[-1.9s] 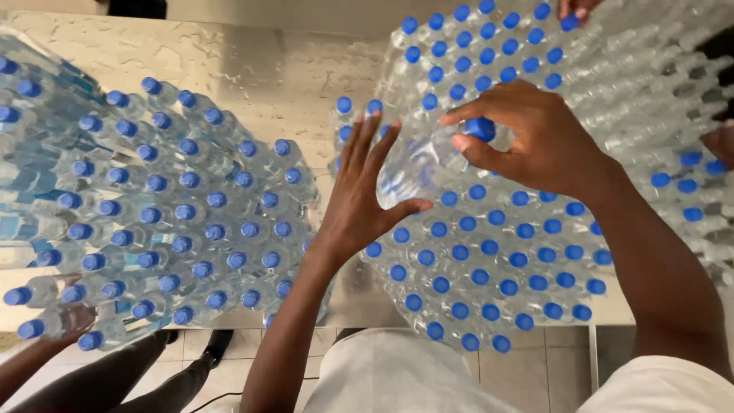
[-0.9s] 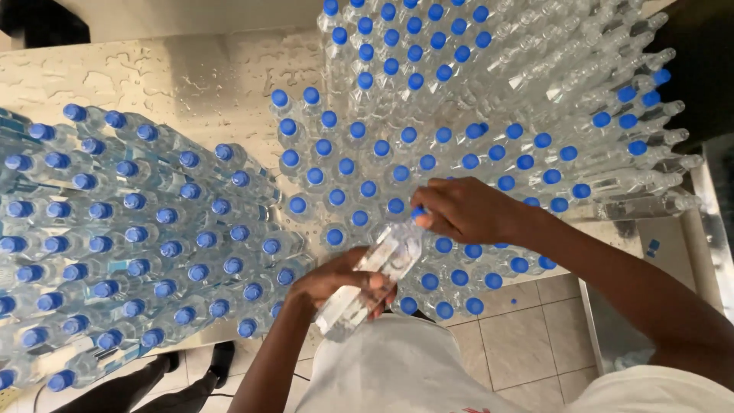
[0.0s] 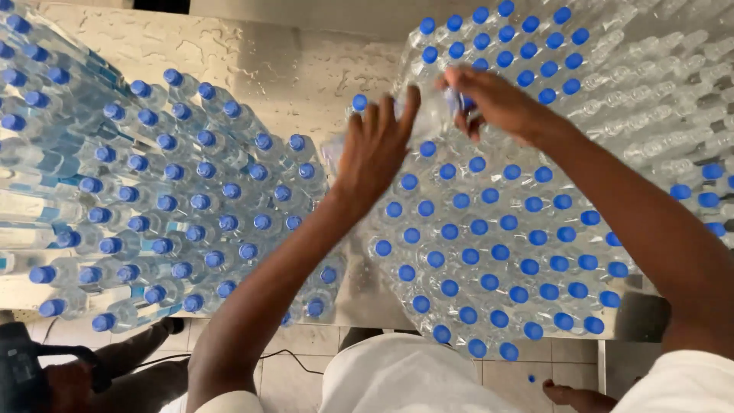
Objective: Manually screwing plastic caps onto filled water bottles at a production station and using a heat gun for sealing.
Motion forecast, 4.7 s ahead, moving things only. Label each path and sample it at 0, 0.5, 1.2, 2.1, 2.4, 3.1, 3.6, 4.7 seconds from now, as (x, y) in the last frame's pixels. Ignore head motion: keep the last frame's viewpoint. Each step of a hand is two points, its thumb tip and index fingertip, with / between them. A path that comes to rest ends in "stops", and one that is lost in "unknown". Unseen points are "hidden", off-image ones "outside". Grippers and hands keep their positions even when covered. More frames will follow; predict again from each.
clear water bottle with blue cap: (401, 128) (367, 98) (376, 101) stops
clear water bottle with blue cap: hidden hidden (432, 124) (429, 286) (415, 322) (439, 244) (344, 65) (350, 100)
left hand: (404, 148)/(411, 89) (351, 220)/(325, 168) (403, 260)/(396, 213) (427, 318)/(461, 280) (412, 348)/(450, 326) (452, 276)/(454, 245) (361, 119)/(305, 36) (386, 229)/(373, 185)
right hand: (448, 74)/(435, 92) (359, 82)/(370, 81) (435, 119)/(439, 106) (490, 277)/(484, 212) (486, 317)/(474, 292) (488, 202)/(488, 197) (353, 31)/(376, 39) (429, 83)/(435, 69)

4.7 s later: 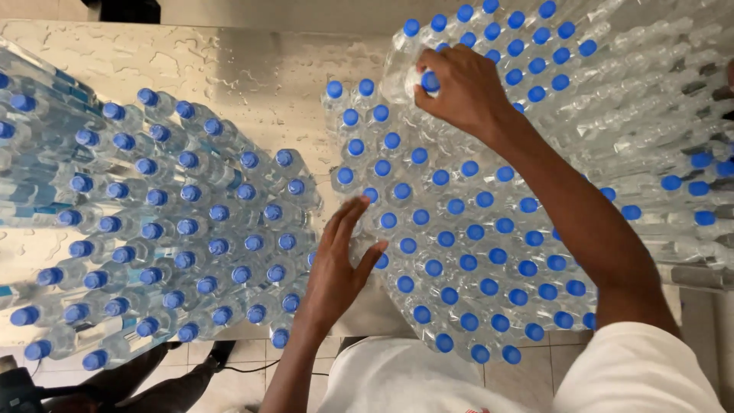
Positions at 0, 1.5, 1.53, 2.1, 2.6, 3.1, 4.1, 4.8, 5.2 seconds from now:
clear water bottle with blue cap: (408, 85) (431, 402) (429, 408) (388, 304) (438, 406) (421, 383) (388, 297) stops
clear water bottle with blue cap: hidden hidden hidden hidden hidden hidden hidden (479, 139) (541, 276)
left hand: (384, 244)/(368, 200) outside outside (413, 322)/(374, 274) outside/(456, 380) (455, 407)/(444, 372) (380, 301)/(354, 280) (444, 289)/(429, 259) (519, 306)/(505, 248)
right hand: (418, 87)/(423, 72) outside/(515, 365) outside/(515, 370) (407, 292)/(412, 268) (488, 402)/(461, 354) (447, 304)/(467, 311) (415, 203)/(421, 195) (479, 135)/(492, 111) (571, 263)/(555, 229)

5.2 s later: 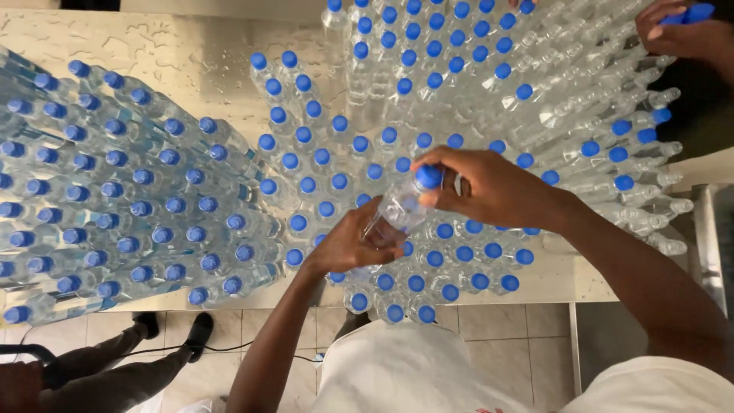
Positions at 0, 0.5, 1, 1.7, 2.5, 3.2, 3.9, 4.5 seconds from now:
clear water bottle with blue cap: (397, 216) (384, 307) (373, 334) (302, 296) (312, 282) stops
clear water bottle with blue cap: (398, 104) (398, 104) hidden hidden (393, 107) (401, 235) (381, 282) (321, 353)
left hand: (401, 256)/(398, 204) (368, 333)/(410, 299) (350, 361)/(377, 359) (327, 304)/(285, 276) (328, 331)/(336, 323) (407, 242)/(406, 219) (394, 294)/(402, 260) (361, 376)/(380, 361)
right hand: (423, 201)/(418, 174) (449, 294)/(454, 270) (444, 343)/(444, 292) (288, 299)/(284, 277) (391, 94)/(403, 92) (446, 141)/(438, 133) (409, 218)/(404, 210) (414, 307)/(432, 302)

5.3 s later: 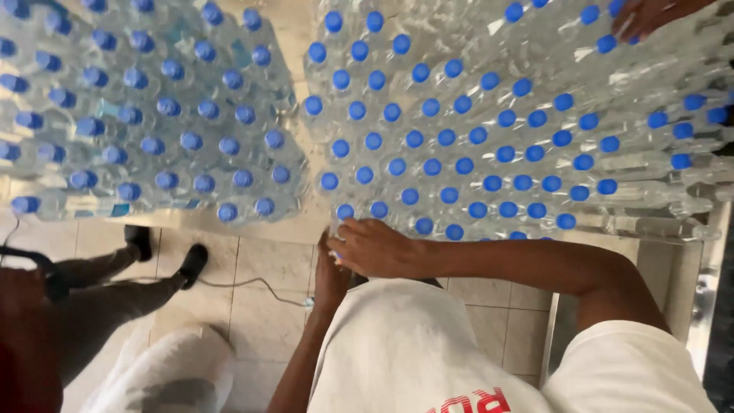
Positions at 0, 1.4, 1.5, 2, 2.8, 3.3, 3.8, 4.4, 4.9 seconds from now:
clear water bottle with blue cap: (342, 248) (366, 232) stops
clear water bottle with blue cap: hidden (457, 157) (438, 167) (414, 195) (430, 190) outside (424, 48) (433, 51) (433, 51)
clear water bottle with blue cap: hidden hidden hidden hidden hidden hidden hidden outside (474, 100)
left hand: (350, 262)/(322, 227) (467, 151)/(459, 155) (443, 160)/(444, 169) (432, 213)/(433, 201) (417, 224)/(433, 217) (455, 59)/outside (391, 122)/(384, 79) (411, 84)/(393, 16) (453, 155)/(453, 140)
right hand: (338, 263)/(335, 243) (531, 69)/(522, 67) (511, 96)/(507, 90) (464, 136)/(486, 172) (506, 146)/(500, 170) outside (408, 55)/(423, 41) outside (522, 57)/(519, 45)

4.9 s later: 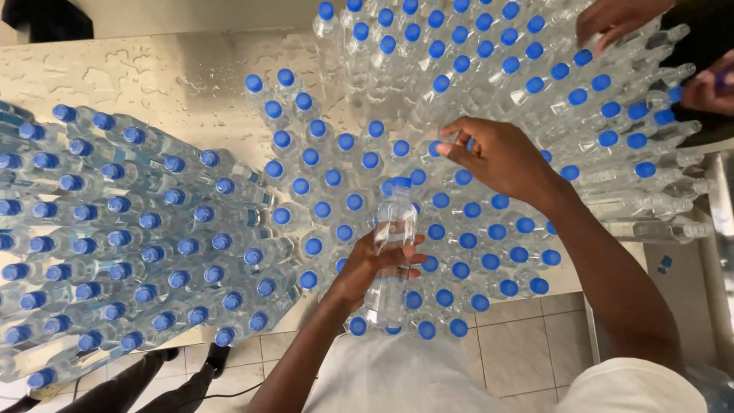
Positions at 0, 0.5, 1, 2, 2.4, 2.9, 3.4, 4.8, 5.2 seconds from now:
clear water bottle with blue cap: (391, 252) (382, 276) (364, 313) (399, 78) (347, 114) (338, 104) stops
clear water bottle with blue cap: (430, 107) (430, 107) (430, 107) (430, 107) (430, 107) (431, 108) (421, 136) (414, 311) (430, 158)
left hand: (412, 250)/(412, 224) (390, 280)/(409, 255) (375, 327)/(409, 301) (413, 125)/(383, 36) (326, 195)/(299, 148) (349, 231)/(331, 194) (438, 192)/(401, 103) (407, 331)/(454, 336) (414, 168)/(440, 124)
right hand: (447, 149)/(444, 135) (419, 208)/(404, 199) (449, 270)/(425, 234) (427, 43)/(433, 55) (345, 106)/(350, 95) (429, 98)/(438, 74) (439, 143)/(447, 110) (488, 290)/(483, 262) (482, 105)/(485, 157)

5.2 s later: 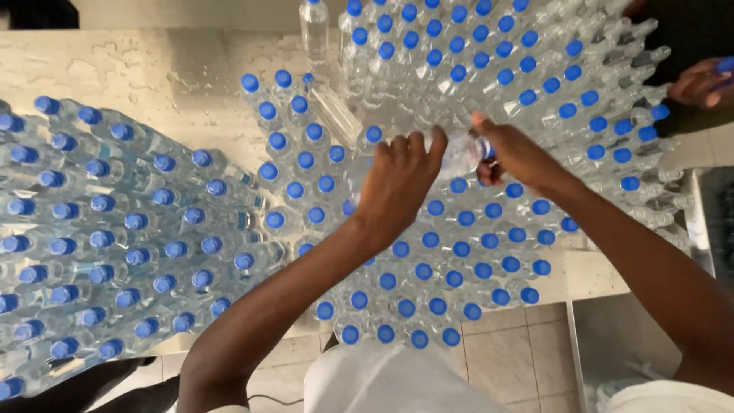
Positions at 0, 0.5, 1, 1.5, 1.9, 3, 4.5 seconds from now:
clear water bottle with blue cap: (335, 112) (335, 112) (331, 110) (320, 118) (335, 131) (352, 135) (352, 135)
clear water bottle with blue cap: (422, 164) (408, 143) hidden hidden hidden (413, 151) (413, 151)
clear water bottle with blue cap: hidden hidden hidden hidden hidden (402, 257) (390, 248)
left hand: (405, 174)/(432, 131) (328, 209)/(313, 160) (311, 334)/(308, 301) (292, 319)/(297, 296) (298, 318)/(304, 296) (420, 262)/(422, 235) (401, 278)/(388, 218)
right hand: (474, 113)/(476, 165) (406, 137)/(409, 129) (303, 95)/(308, 65) (346, 118)/(334, 99) (344, 142)/(334, 125) (457, 171)/(453, 144) (430, 190)/(457, 215)

